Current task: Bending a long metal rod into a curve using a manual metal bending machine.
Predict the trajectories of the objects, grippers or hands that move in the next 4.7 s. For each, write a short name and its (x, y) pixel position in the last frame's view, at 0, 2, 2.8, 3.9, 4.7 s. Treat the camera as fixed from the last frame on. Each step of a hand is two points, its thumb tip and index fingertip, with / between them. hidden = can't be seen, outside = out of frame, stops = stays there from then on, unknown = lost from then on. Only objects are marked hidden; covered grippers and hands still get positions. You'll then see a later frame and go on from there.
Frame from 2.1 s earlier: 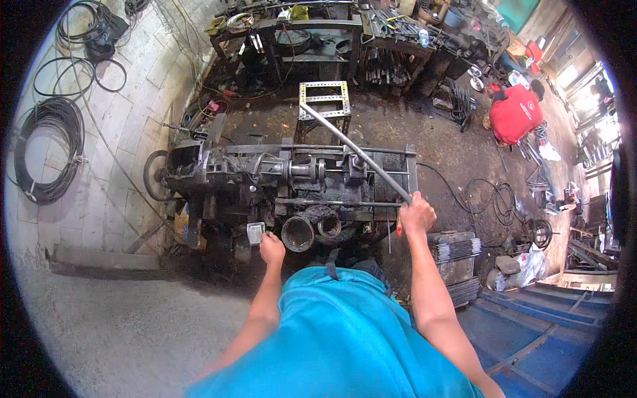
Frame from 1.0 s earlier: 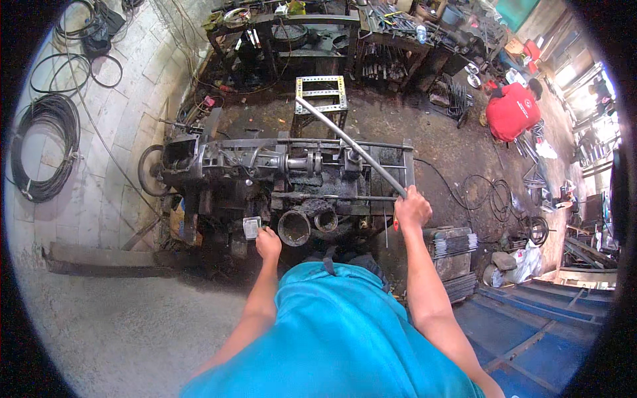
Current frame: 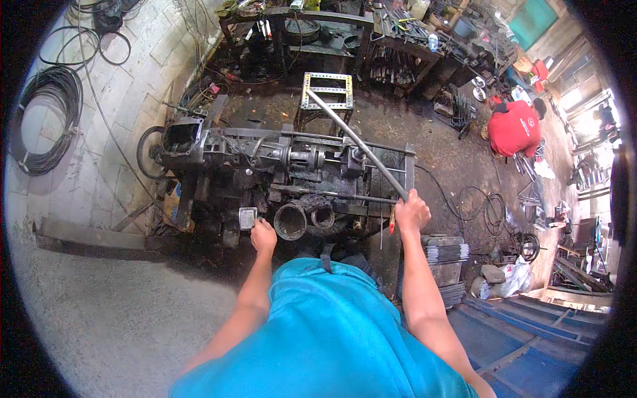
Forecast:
left hand: (264, 220)/(261, 223) (263, 221)/(261, 223) (264, 221)/(261, 224) (264, 220)/(262, 224) (265, 230)/(263, 236)

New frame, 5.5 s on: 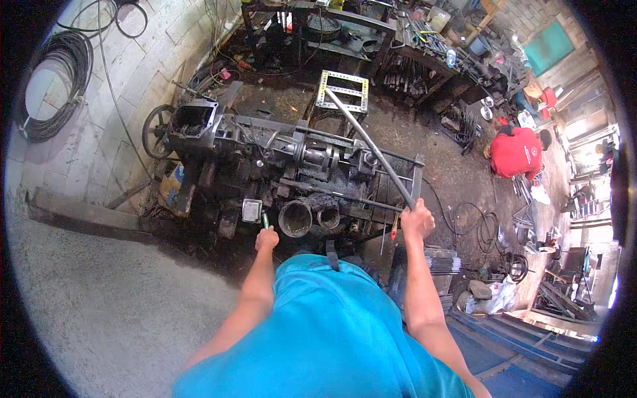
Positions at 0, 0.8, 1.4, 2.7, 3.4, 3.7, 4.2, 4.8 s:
left hand: (272, 227)/(268, 233) (269, 211)/(267, 219) stops

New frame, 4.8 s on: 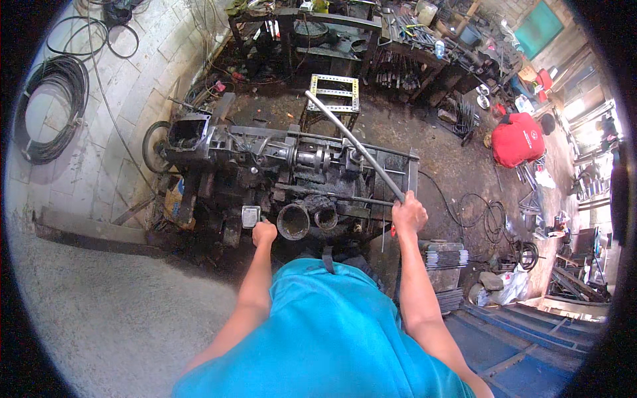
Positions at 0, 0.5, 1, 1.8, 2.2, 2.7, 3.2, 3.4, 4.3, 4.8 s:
long metal lever bar: (360, 146) (360, 146) (358, 147) (359, 147) (358, 146) (357, 146) (357, 146) (356, 147) (353, 162) (352, 172)
small green switch handle: (264, 220) (264, 220) (263, 220) (265, 223) (263, 223) (264, 221) (264, 223) (264, 225) (264, 232) (262, 233)
left hand: (267, 220)/(264, 227) (266, 220)/(263, 228) (265, 220)/(264, 228) (267, 228)/(266, 237) (268, 223)/(274, 237) (268, 223)/(274, 236) (268, 224)/(267, 235) (269, 225)/(269, 236) (268, 231)/(268, 243) (268, 232)/(268, 245)
right hand: (399, 201)/(408, 200) (400, 202)/(407, 199) (397, 202)/(405, 200) (398, 204)/(405, 201) (400, 201)/(406, 199) (398, 201)/(406, 200) (398, 204)/(407, 200) (400, 204)/(407, 202) (405, 209)/(410, 217) (408, 213)/(411, 221)

